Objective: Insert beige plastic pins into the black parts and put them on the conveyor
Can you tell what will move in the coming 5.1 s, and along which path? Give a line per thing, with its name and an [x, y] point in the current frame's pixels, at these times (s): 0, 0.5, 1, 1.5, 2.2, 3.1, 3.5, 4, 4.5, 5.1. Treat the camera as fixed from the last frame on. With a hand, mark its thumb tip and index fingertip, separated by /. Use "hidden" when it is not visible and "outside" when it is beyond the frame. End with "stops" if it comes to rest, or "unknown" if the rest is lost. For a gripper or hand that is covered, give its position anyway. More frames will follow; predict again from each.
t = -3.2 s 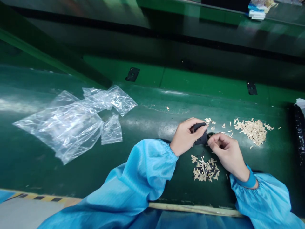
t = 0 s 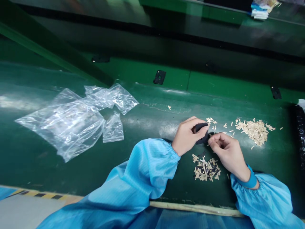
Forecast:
flat black plastic part: [202, 132] [202, 133] [201, 133] [202, 134] [204, 133] [207, 136] [204, 131] [208, 136] [208, 136] [206, 135]
left hand: [207, 127]/[208, 127] [207, 128]/[208, 128] [207, 128]/[208, 128] [209, 128]/[209, 129] [209, 127]/[209, 126] [211, 131]/[211, 130] [207, 123]/[196, 123] [211, 129]/[200, 128] stops
right hand: [209, 142]/[210, 145] [208, 143]/[210, 145] [208, 143]/[209, 145] [206, 145]/[211, 146] [215, 139]/[217, 146] [213, 142]/[213, 148] [222, 134]/[221, 137] [219, 138]/[219, 140] [218, 141]/[217, 143] [216, 141]/[216, 142]

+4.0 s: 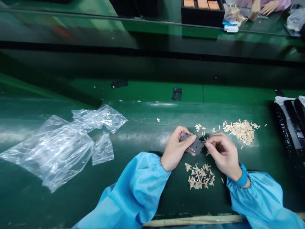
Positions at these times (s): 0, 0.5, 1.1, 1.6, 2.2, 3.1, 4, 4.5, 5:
flat black plastic part: [193, 144] [191, 143] [189, 143] [189, 144] [192, 143] [191, 146] [237, 88] stops
flat black plastic part: [177, 94] [177, 94] [177, 94] [177, 94] [177, 94] [177, 94] [188, 97] [192, 99] [184, 135]
left hand: [197, 136]/[189, 135] [196, 135]/[188, 136] [195, 134]/[188, 135] [194, 134]/[186, 136] [194, 134]/[186, 138] [197, 136]/[188, 138] [210, 99]/[206, 94] [191, 101]/[194, 99] [188, 134]/[190, 129]
right hand: [207, 144]/[207, 145] [206, 146]/[205, 148] [205, 147]/[204, 148] [202, 151]/[204, 141] [201, 151]/[203, 139] [200, 152]/[202, 135] [223, 131]/[219, 129] [199, 156]/[199, 159] [200, 157]/[201, 161]

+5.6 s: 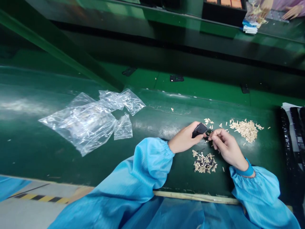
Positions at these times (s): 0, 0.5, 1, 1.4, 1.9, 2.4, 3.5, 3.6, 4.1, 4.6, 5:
flat black plastic part: [200, 130] [196, 126] [201, 129] [197, 125] [199, 127] [200, 128] [196, 125] [197, 125] [199, 126] stops
left hand: [202, 135]/[204, 130] [200, 128]/[200, 125] [208, 134]/[203, 132] [205, 133]/[200, 129] [204, 135]/[200, 131] [202, 134]/[201, 128] [200, 130]/[197, 127] [200, 129]/[197, 127] [202, 132]/[201, 129] [203, 133]/[200, 130] [203, 135]/[201, 131]
right hand: [213, 135]/[212, 139] [210, 138]/[208, 141] [211, 137]/[207, 137] [211, 135]/[210, 133] [206, 139]/[207, 140] [208, 138]/[209, 140] [209, 137]/[209, 140] [209, 136]/[209, 139] [208, 137]/[208, 141] [209, 138]/[208, 136] [210, 138]/[206, 139]

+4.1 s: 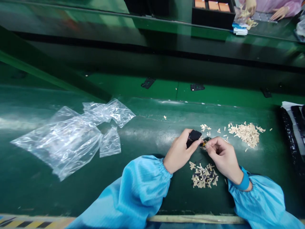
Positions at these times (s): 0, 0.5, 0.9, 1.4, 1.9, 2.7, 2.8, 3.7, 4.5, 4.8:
flat black plastic part: [193, 137] [193, 138] [194, 140] [193, 140] [195, 148] [192, 135] [194, 137] [198, 142] stops
left hand: [200, 141]/[198, 137] [200, 142]/[197, 138] [201, 143]/[198, 139] [203, 151]/[198, 137] [205, 160]/[199, 144] [198, 134]/[196, 134] [197, 136]/[195, 139] [197, 141]/[197, 148] [199, 141]/[197, 150] [200, 141]/[198, 147]
right hand: [207, 146]/[207, 150] [208, 147]/[206, 145] [209, 147]/[204, 148] [213, 141]/[211, 143] [206, 157]/[207, 160] [207, 150]/[210, 152] [207, 151]/[209, 153] [205, 154]/[207, 155] stops

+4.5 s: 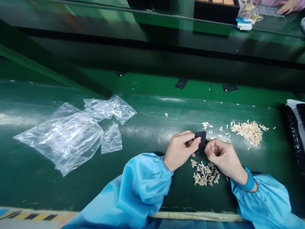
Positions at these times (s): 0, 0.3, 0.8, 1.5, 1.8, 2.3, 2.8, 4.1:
left hand: [201, 139]/[199, 148] [202, 138]/[200, 145] [203, 137]/[200, 146] [201, 137]/[199, 146] [201, 137]/[200, 146] [201, 137]/[201, 145] [200, 136]/[202, 142] [202, 137]/[197, 131]
right hand: [206, 153]/[207, 154] [205, 152]/[208, 153] [204, 150]/[208, 153] [203, 152]/[208, 153] [202, 152]/[209, 152] [209, 148]/[211, 154] [208, 149]/[213, 154] [215, 143]/[214, 142]

